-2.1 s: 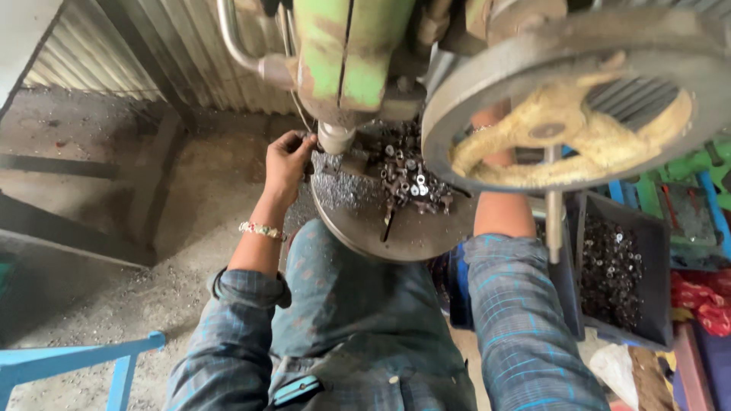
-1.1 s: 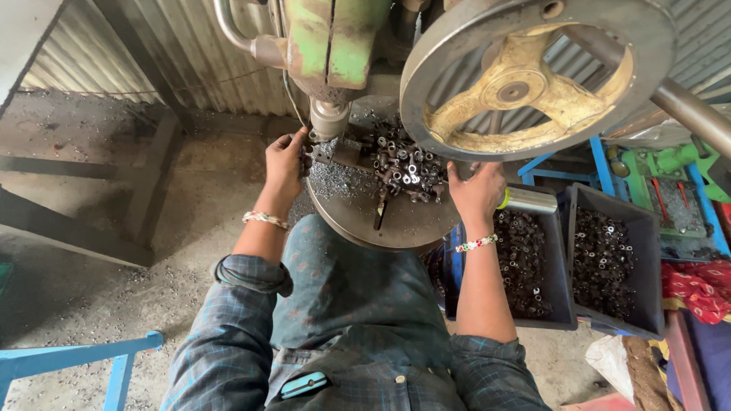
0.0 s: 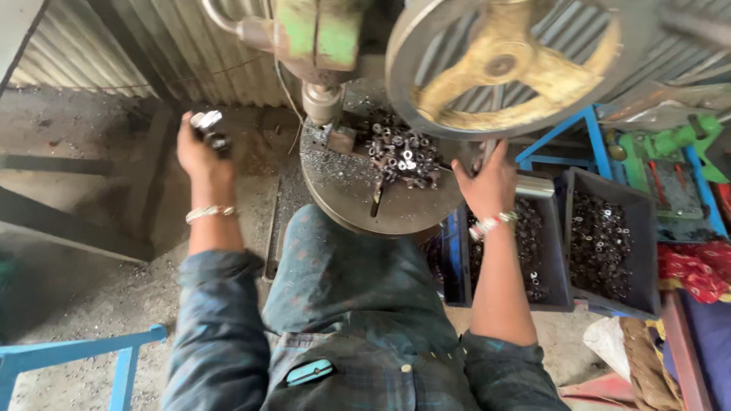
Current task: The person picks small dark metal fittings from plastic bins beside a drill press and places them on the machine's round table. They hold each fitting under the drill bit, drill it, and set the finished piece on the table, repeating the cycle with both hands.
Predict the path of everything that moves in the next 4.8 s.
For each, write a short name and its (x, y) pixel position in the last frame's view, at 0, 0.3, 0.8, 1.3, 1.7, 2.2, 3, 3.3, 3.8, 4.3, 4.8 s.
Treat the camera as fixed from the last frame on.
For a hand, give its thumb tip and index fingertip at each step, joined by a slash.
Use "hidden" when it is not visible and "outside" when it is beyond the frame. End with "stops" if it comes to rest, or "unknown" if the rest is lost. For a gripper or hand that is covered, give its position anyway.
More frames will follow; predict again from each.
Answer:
steel drill press feed lever: (691, 27) (697, 49) (694, 62) (683, 75) (677, 80) (673, 78) (660, 103) (572, 183) (649, 109) (667, 64) (669, 99)
handful of small dark metal fittings: (211, 131) (294, 197) (375, 184) (371, 184) (366, 179) (281, 141) (290, 125) (291, 122) (271, 131) (290, 131) (295, 136)
left hand: (194, 111)/(206, 115) (293, 168)/(293, 166) (382, 174)/(396, 155) (381, 179)/(383, 159) (369, 186)/(362, 174) (296, 138)/(287, 132) (301, 121)/(303, 117) (301, 122)/(303, 121) (272, 111)/(276, 113) (291, 116)/(290, 129) (301, 118)/(304, 128)
right hand: (456, 158)/(488, 138) (453, 136)/(491, 118) (454, 134)/(476, 127) (455, 132)/(492, 110) (454, 131)/(475, 126) (455, 130)/(468, 128) (453, 126)/(480, 112) (454, 81)/(491, 65) (445, 127)/(475, 111) (449, 148)/(491, 124) (446, 141)/(468, 128)

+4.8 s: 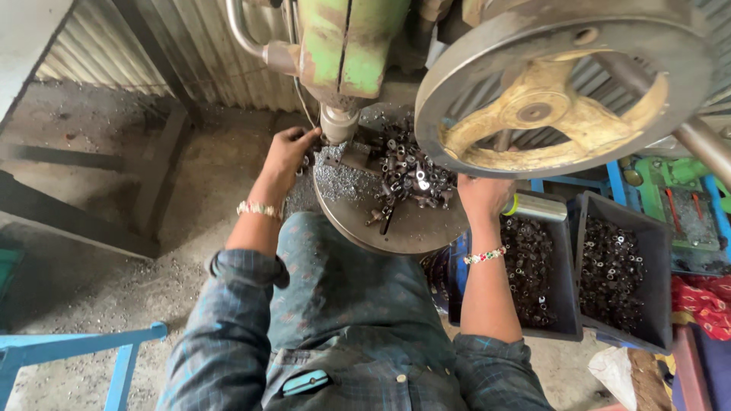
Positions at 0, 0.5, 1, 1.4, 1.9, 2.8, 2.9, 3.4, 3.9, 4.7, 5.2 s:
steel drill press feed lever: (697, 137) (555, 204) (715, 93) (703, 106) (698, 102) (698, 109) (699, 110) (700, 116) (698, 114) (698, 113) (610, 199)
handful of small dark metal fittings: (310, 148) (311, 150) (219, 159) (324, 214) (364, 219) (279, 154) (279, 149) (295, 133) (295, 143) (301, 130) (309, 139)
left hand: (317, 131)/(318, 141) (318, 125)/(324, 129) (200, 141)/(215, 145) (343, 207)/(340, 206) (369, 223)/(368, 211) (290, 143)/(287, 142) (290, 137)/(287, 136) (306, 118)/(299, 125) (311, 129)/(302, 134) (317, 124)/(308, 125) (320, 125)/(313, 129)
right hand: (461, 162)/(485, 150) (476, 91)/(509, 83) (467, 169)/(500, 161) (467, 163)/(507, 150) (467, 163)/(509, 149) (469, 163)/(497, 156) (470, 163)/(495, 158) (470, 163)/(491, 164) (470, 161)/(493, 159) (469, 161)/(498, 153) (459, 118)/(493, 103)

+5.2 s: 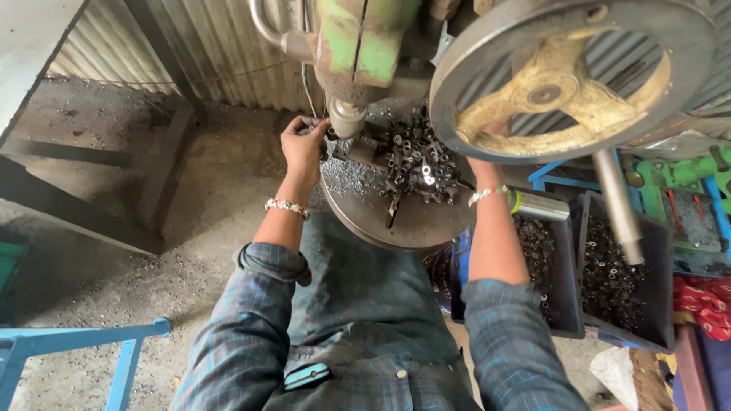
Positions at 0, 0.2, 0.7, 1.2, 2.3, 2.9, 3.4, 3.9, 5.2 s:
steel drill press feed lever: (613, 194) (558, 190) (691, 116) (696, 116) (556, 193) (723, 71) (688, 113) (643, 106) (717, 119)
handful of small dark metal fittings: (316, 134) (315, 130) (289, 138) (314, 144) (324, 148) (235, 152) (379, 304) (559, 251) hidden
left hand: (327, 120)/(321, 124) (329, 119)/(323, 125) (291, 122)/(290, 129) (311, 120)/(307, 135) (326, 119)/(327, 127) (210, 127)/(227, 136) (384, 278)/(387, 285) (589, 259)/(588, 262) (358, 189)/(348, 182)
right hand: (465, 114)/(498, 100) (474, 79)/(507, 66) (466, 158)/(493, 149) (468, 161)/(499, 154) (476, 83)/(508, 69) (473, 180)/(511, 159) (466, 159)/(504, 144) (464, 166)/(499, 137) (472, 157)/(514, 138)

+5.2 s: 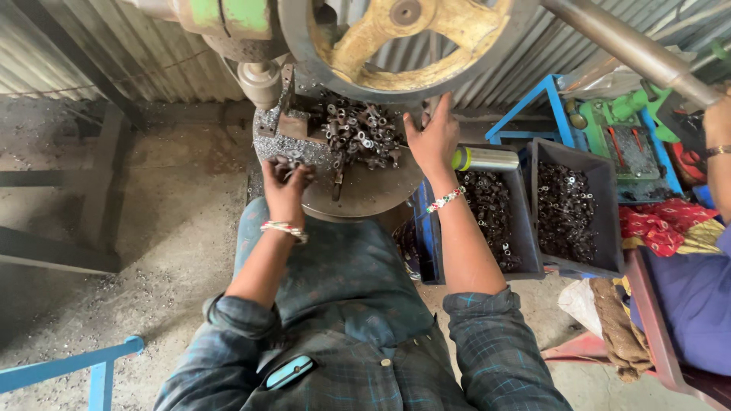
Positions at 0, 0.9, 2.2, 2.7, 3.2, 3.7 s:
steel drill press feed lever: (623, 40) (616, 32) (603, 32) (604, 54) (497, 141) outside
small bunch of dark metal fittings: (287, 170) (244, 116) (238, 120) (251, 123) (255, 119) (165, 133)
left hand: (299, 166)/(287, 161) (244, 111)/(245, 104) (236, 103)/(235, 116) (250, 100)/(252, 111) (254, 96)/(256, 104) (141, 121)/(152, 124)
right hand: (407, 115)/(443, 89) (407, 114)/(433, 101) (402, 124)/(439, 93) (401, 119)/(425, 103) (403, 36)/(437, 17) (411, 129)/(450, 105)

